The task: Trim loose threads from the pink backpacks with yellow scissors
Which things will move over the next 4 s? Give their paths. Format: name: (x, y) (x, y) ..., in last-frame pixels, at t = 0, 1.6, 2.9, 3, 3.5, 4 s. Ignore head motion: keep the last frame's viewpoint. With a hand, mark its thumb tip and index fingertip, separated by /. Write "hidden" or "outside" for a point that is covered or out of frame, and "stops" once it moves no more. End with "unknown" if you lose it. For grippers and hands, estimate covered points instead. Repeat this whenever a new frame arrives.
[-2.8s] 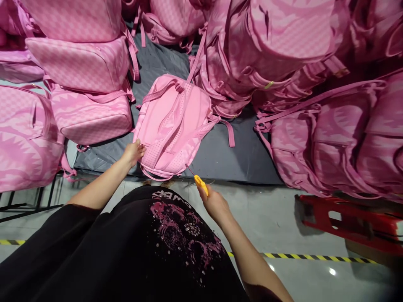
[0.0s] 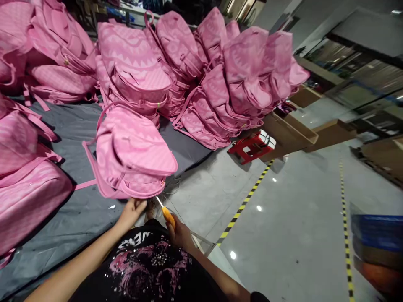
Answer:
yellow tool with thin metal tip: (168, 216) hidden (159, 179) (163, 177) (156, 179) (168, 174)
pink patterned backpack: (132, 153) (140, 159) (141, 160) (140, 159) (132, 161) (130, 161)
left hand: (145, 200)/(144, 197) (137, 141)/(132, 152) (141, 139)/(137, 150) (140, 137)/(135, 149) (159, 144)/(152, 150) (147, 146)/(143, 148)

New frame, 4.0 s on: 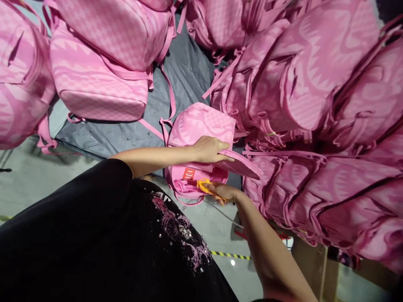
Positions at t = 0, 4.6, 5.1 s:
yellow tool with thin metal tip: (207, 187) (240, 187) (215, 197)
pink patterned backpack: (200, 149) outside outside
pink patterned backpack: (101, 84) (182, 139) (202, 162)
left hand: (234, 161)/(223, 153) (239, 91)/(197, 93) (222, 70)/(211, 59)
right hand: (204, 183)/(208, 190) (235, 185)/(232, 179) unknown

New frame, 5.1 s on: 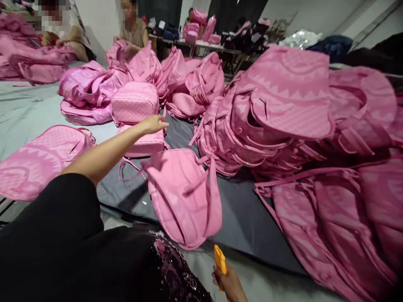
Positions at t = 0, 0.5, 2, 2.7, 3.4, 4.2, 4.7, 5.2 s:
yellow tool with thin metal tip: (220, 244) (193, 262) (181, 197) (219, 192) (203, 255) (184, 251) (189, 250) (172, 275)
pink patterned backpack: (184, 195) (170, 189) (162, 189) (165, 189) (164, 187) (164, 186) (167, 184) (167, 183)
left hand: (169, 132)/(166, 129) (164, 185)/(159, 165) (155, 205)/(148, 194) (162, 204)/(165, 205) (138, 199)/(139, 200) (141, 194)/(154, 201) (145, 190)/(161, 200) (154, 204)/(158, 209)

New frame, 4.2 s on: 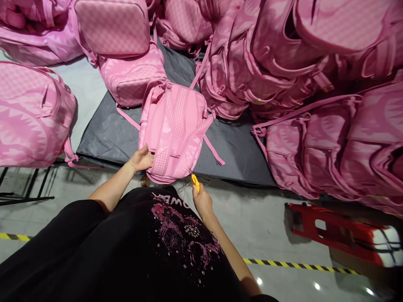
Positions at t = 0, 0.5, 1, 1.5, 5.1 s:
yellow tool with thin metal tip: (196, 183) (200, 182) (187, 199) (183, 193) hidden
pink patterned backpack: (173, 132) (176, 129) (176, 128) (178, 124) (200, 157)
left hand: (150, 143)/(164, 149) (153, 139)/(171, 146) (166, 150)/(169, 155) (183, 167)/(194, 154) (199, 128)/(193, 130)
right hand: (194, 184)/(196, 185) (200, 186)/(200, 186) (184, 200)/(183, 200) (183, 196)/(180, 195) unknown

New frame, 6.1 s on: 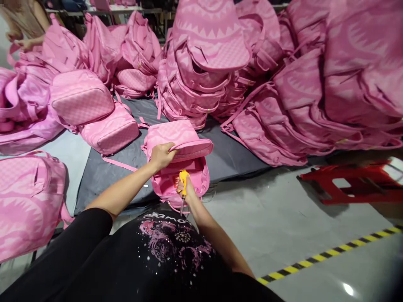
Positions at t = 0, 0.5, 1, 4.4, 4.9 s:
yellow tool with thin metal tip: (183, 180) (199, 184) (218, 181) (202, 168) (200, 174)
pink patterned backpack: (178, 161) (174, 158) (172, 158) (233, 140) (233, 140)
pink patterned backpack: (111, 129) (111, 129) (111, 129) (114, 141) (139, 137)
left hand: (175, 149)/(175, 152) (173, 146)/(173, 148) (174, 148)/(173, 150) (120, 149)/(121, 146) unknown
right hand: (188, 172)/(180, 180) (197, 181)/(201, 190) (214, 182)/(219, 192) (194, 169)/(196, 169) unknown

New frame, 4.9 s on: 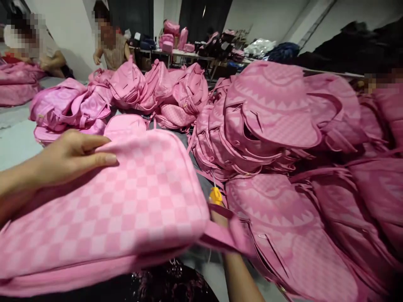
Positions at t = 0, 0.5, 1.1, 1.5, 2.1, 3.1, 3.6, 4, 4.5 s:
yellow tool with thin metal tip: (220, 254) (214, 261) (237, 245) (204, 201) (181, 203) (235, 216) (238, 246) (199, 266) (188, 252)
pink patterned backpack: (164, 175) (204, 188) (181, 199) (169, 203) (160, 199) (177, 198) (179, 202) (174, 200) (170, 198)

